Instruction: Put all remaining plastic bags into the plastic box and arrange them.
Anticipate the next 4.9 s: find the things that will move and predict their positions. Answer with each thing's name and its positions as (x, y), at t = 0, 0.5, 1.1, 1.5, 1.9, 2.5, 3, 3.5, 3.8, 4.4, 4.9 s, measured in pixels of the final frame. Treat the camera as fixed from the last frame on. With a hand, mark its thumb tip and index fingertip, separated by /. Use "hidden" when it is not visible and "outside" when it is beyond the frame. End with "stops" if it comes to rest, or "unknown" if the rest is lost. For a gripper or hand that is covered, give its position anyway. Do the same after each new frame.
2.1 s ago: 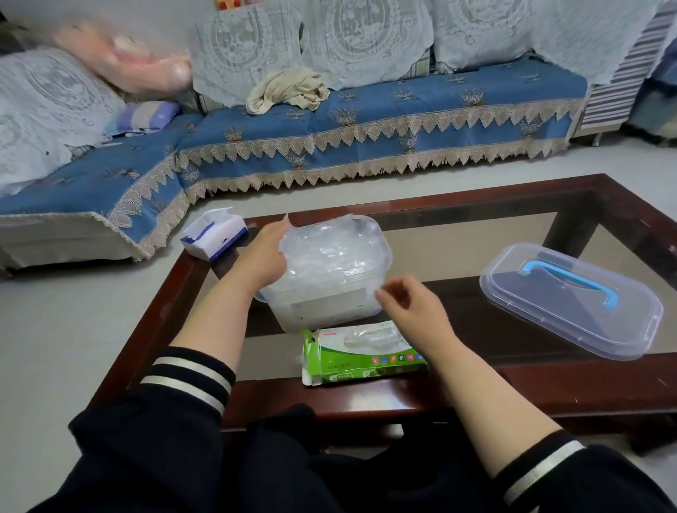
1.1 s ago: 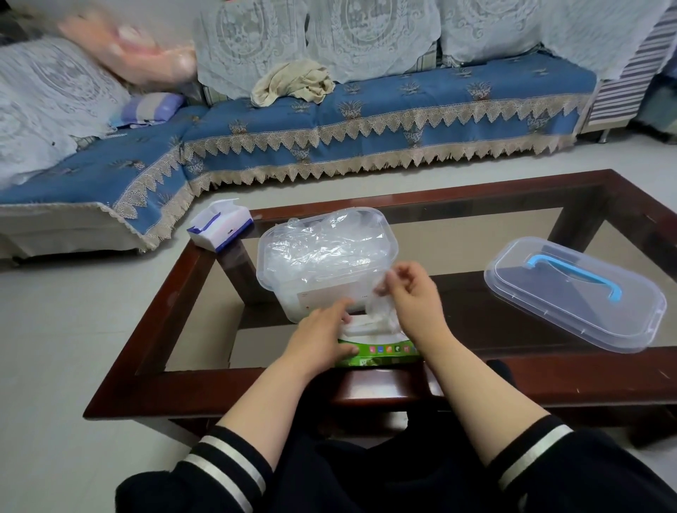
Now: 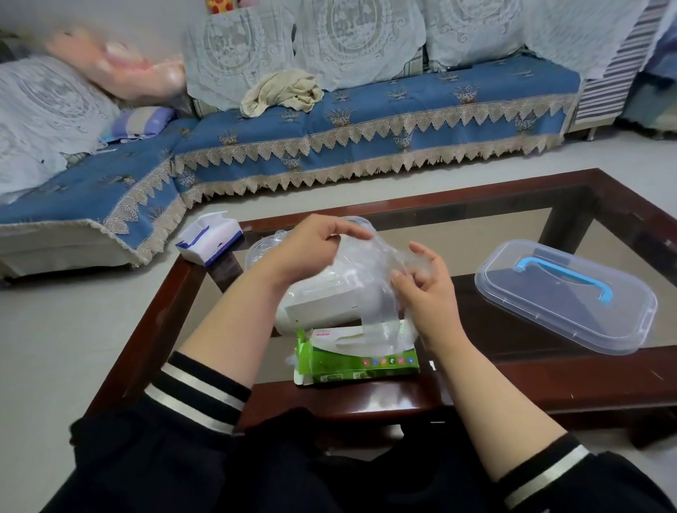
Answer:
green and white glove carton: (357, 353) (357, 353) (351, 355) (352, 355) (353, 357) (347, 358) (347, 358) (347, 358) (347, 358) (347, 358) (342, 361)
clear plastic glove: (372, 280) (316, 246) (312, 248) (312, 248) (312, 248) (312, 248) hidden hidden hidden hidden hidden
clear plastic glove: hidden hidden hidden (351, 331) (354, 318) (369, 288) (352, 252) (319, 244) (343, 193) (324, 250) (315, 252)
left hand: (333, 241)/(371, 236) (259, 246)/(276, 220) (317, 283)/(316, 286) (355, 361)/(348, 308) (353, 359)/(343, 309) (348, 259)/(361, 280) (341, 199)/(339, 205) (302, 211)/(306, 182) (315, 174)/(336, 147) (298, 251)/(289, 236) (302, 269)/(299, 257)
right hand: (394, 273)/(407, 246) (393, 280)/(400, 268) (344, 344)/(348, 330) (356, 325)/(358, 334) (344, 320)/(357, 312) (383, 276)/(378, 265) (375, 279)/(413, 240) (372, 275)/(395, 246) (378, 273)/(399, 244) (371, 278)/(383, 257) (341, 324)/(345, 307)

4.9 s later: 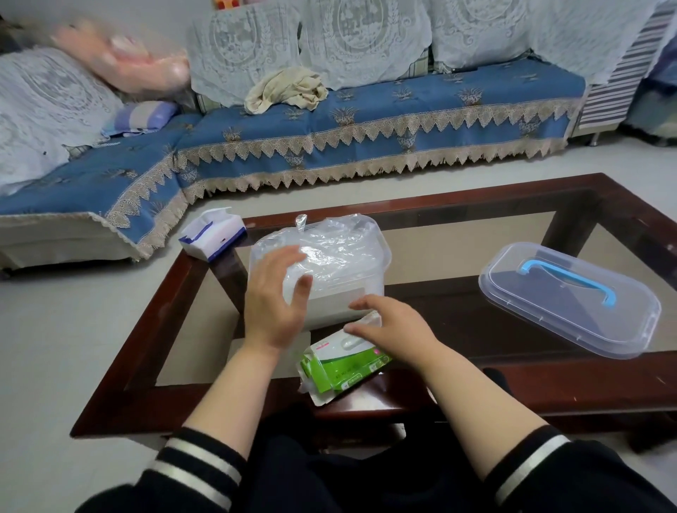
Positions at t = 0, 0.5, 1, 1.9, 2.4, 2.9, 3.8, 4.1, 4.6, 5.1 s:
clear plastic glove: hidden hidden (360, 317) (368, 293) (381, 270) (361, 309) (383, 325) (358, 249) (321, 252) (313, 258)
left hand: (309, 266)/(306, 254) (357, 359)/(348, 313) (355, 355)/(346, 315) (368, 246)/(369, 244) (370, 220)/(383, 212) (363, 255)/(381, 266) (392, 269)/(403, 243) (324, 217)/(350, 212) (306, 254)/(282, 240) (303, 270)/(307, 264)
right hand: (346, 322)/(349, 304) (351, 337)/(352, 336) (364, 294)/(361, 299) (381, 282)/(378, 281) (423, 262)/(421, 236) (367, 278)/(361, 263) (391, 258)/(393, 247) (441, 247)/(445, 240) (355, 314)/(357, 311) (339, 361)/(335, 329)

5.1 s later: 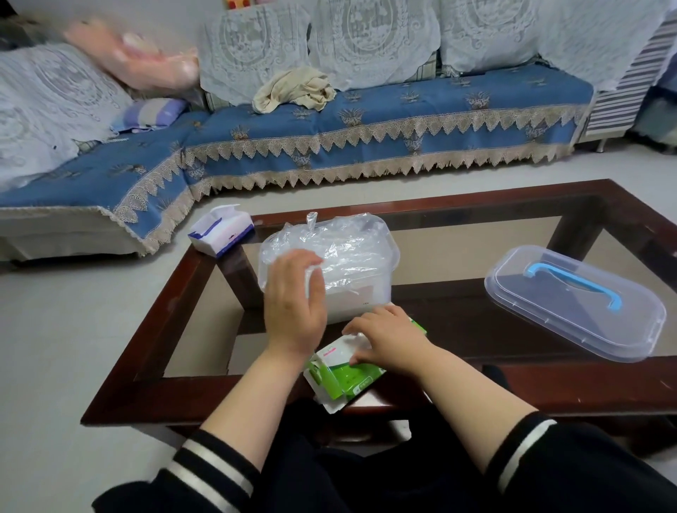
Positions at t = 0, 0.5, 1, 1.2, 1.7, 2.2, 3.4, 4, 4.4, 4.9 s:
clear plastic glove: hidden hidden (379, 308) (380, 312) (386, 299) (350, 224) (326, 248) (326, 248) (326, 248) hidden
clear plastic glove: hidden hidden hidden hidden hidden hidden (361, 329) (392, 307) (387, 296) (339, 242)
left hand: (316, 265)/(319, 260) (359, 365)/(349, 312) (357, 325)/(352, 317) (324, 274)/(364, 304) (391, 265)/(405, 238) (315, 204)/(334, 170) (377, 343)/(357, 300) (367, 308)/(363, 301) (359, 274)/(353, 273) (289, 228)/(298, 222)
right hand: (346, 357)/(342, 326) (354, 327)/(361, 329) (417, 272)/(411, 271) (412, 275)/(407, 275) (378, 288)/(418, 247) (410, 275)/(431, 254) (364, 325)/(372, 331) (410, 277)/(402, 276) (394, 279)/(402, 272) (396, 284)/(404, 276)

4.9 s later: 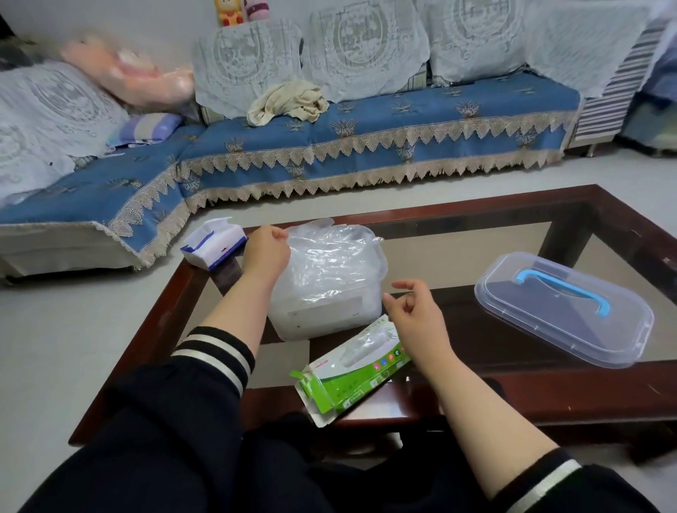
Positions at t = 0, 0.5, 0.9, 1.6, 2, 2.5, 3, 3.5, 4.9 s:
clear plastic glove: hidden hidden (350, 340) (364, 314) (367, 319) (321, 254) (315, 256) (322, 285) (312, 272)
left hand: (278, 241)/(287, 235) (337, 286)/(332, 283) (354, 382)/(346, 329) (356, 307)/(349, 285) (348, 279)/(335, 271) (271, 238)/(288, 231) (302, 283)/(302, 235) (295, 298)/(311, 269) (341, 376)/(343, 334)
right hand: (384, 294)/(391, 286) (348, 371)/(345, 335) (348, 334)/(355, 339) (388, 285)/(379, 313) (380, 287)/(362, 318) (368, 232)/(367, 227) (327, 277)/(316, 231) (335, 289)/(326, 269) (352, 313)/(367, 321)

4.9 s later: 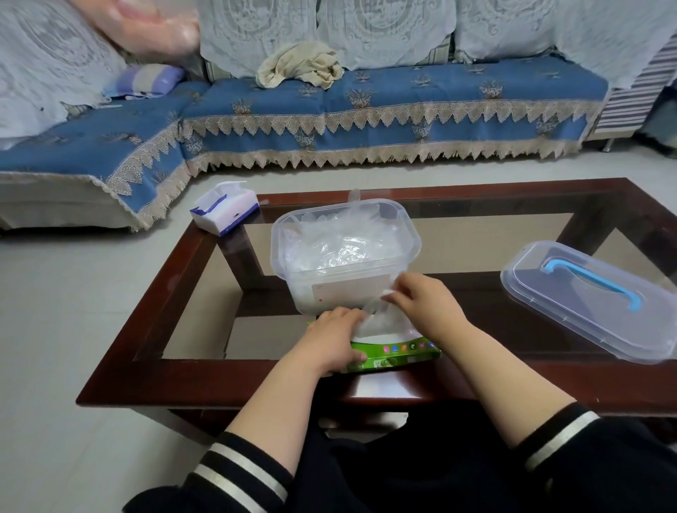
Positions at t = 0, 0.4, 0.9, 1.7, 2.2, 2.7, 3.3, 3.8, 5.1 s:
clear plastic glove: (381, 311) (398, 293) (398, 292) (386, 305) (376, 301) (420, 269) (416, 247) (350, 241) (347, 239)
left hand: (365, 354)/(367, 311) (364, 312)/(365, 302) (388, 311)/(385, 302) (370, 289)/(358, 282) (352, 272)/(339, 271) (373, 269)/(371, 276) (356, 227)/(371, 209) (326, 260)/(310, 229) (356, 271)/(371, 276)
right hand: (383, 291)/(400, 300) (393, 255)/(401, 260) (404, 252)/(401, 275) (382, 268)/(383, 268) (390, 275)/(407, 296) (438, 249)/(438, 257) (479, 243)/(481, 246) (409, 262)/(409, 269) (432, 253)/(431, 255)

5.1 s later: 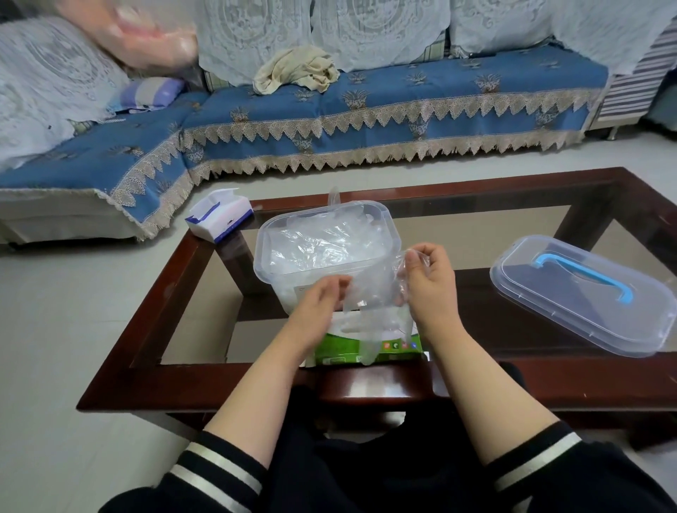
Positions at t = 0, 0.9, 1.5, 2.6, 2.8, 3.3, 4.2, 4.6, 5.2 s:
clear plastic glove: (381, 296) (370, 283) (334, 236) (325, 241) (325, 241) (325, 241) hidden hidden hidden
clear plastic glove: hidden hidden hidden (358, 316) (358, 314) (389, 294) (380, 283) (377, 278) (340, 235)
left hand: (335, 273)/(353, 277) (330, 247)/(371, 251) (279, 220)/(300, 216) (365, 331)/(356, 288) (362, 341)/(353, 291) (357, 319)/(353, 306) (359, 239)/(359, 231) (349, 247)/(373, 239) (292, 223)/(309, 207)
right hand: (409, 253)/(407, 255) (403, 254)/(420, 227) (407, 259)/(428, 237) (360, 318)/(363, 317) (362, 303)/(367, 312) (429, 248)/(416, 259) (401, 252)/(408, 240) (399, 254)/(411, 231) (410, 257)/(417, 244)

